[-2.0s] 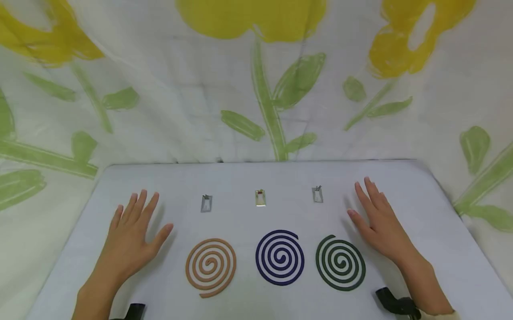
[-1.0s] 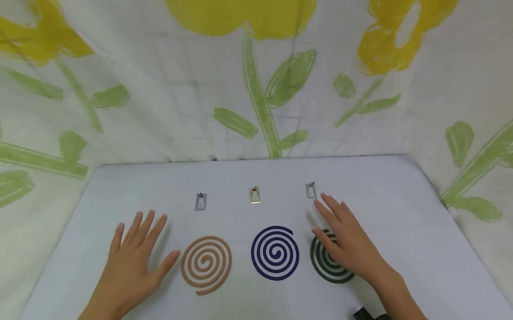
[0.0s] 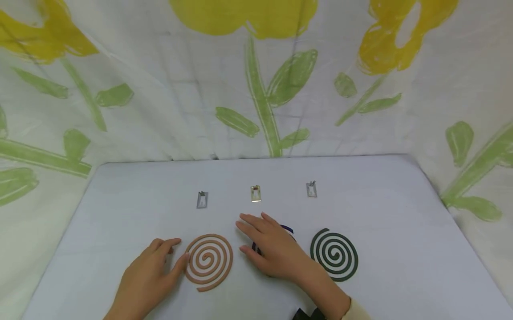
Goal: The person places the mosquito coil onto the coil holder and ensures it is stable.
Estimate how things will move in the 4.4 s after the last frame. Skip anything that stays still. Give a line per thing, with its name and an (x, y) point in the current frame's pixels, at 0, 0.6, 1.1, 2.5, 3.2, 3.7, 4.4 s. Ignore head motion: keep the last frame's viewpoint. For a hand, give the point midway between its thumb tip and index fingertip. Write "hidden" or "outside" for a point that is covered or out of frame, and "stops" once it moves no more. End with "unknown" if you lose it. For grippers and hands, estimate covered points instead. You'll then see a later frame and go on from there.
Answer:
tan spiral mosquito coil: (208, 260) (210, 261) (208, 261) (207, 232) (204, 211) (200, 201) (199, 191)
left hand: (181, 250) (190, 257) (187, 255) (190, 219) (189, 198) (184, 190) (188, 178)
right hand: (236, 237) (219, 246) (219, 246) (215, 219) (212, 197) (208, 189) (207, 180)

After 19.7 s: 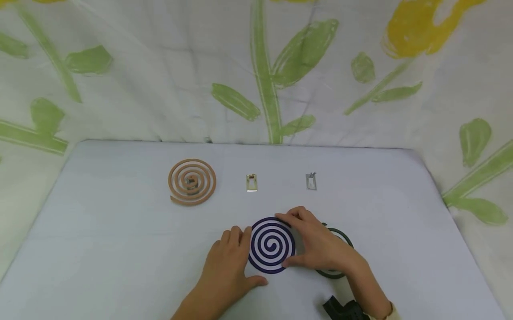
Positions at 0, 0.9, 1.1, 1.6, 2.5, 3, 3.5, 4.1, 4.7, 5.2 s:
purple spiral mosquito coil: (271, 244) (267, 247) (265, 245) (265, 244) (264, 246) (265, 244) (263, 247) (260, 243) (260, 235) (259, 233)
left hand: (255, 256) (254, 252) (251, 248) (251, 247) (251, 250) (251, 250) (250, 252) (248, 246) (246, 238) (243, 236)

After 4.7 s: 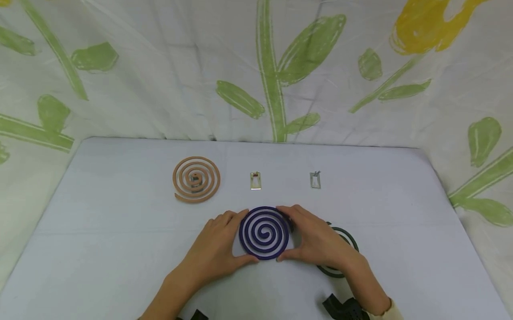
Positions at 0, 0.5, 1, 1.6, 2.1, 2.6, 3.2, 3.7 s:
purple spiral mosquito coil: (265, 233) (263, 231) (261, 229) (262, 223) (260, 206) (258, 186) (257, 166) (257, 166)
left hand: (250, 237) (247, 234) (245, 232) (244, 226) (243, 210) (241, 189) (238, 170) (240, 169)
right hand: (273, 234) (273, 232) (271, 230) (273, 225) (272, 209) (270, 189) (267, 167) (268, 168)

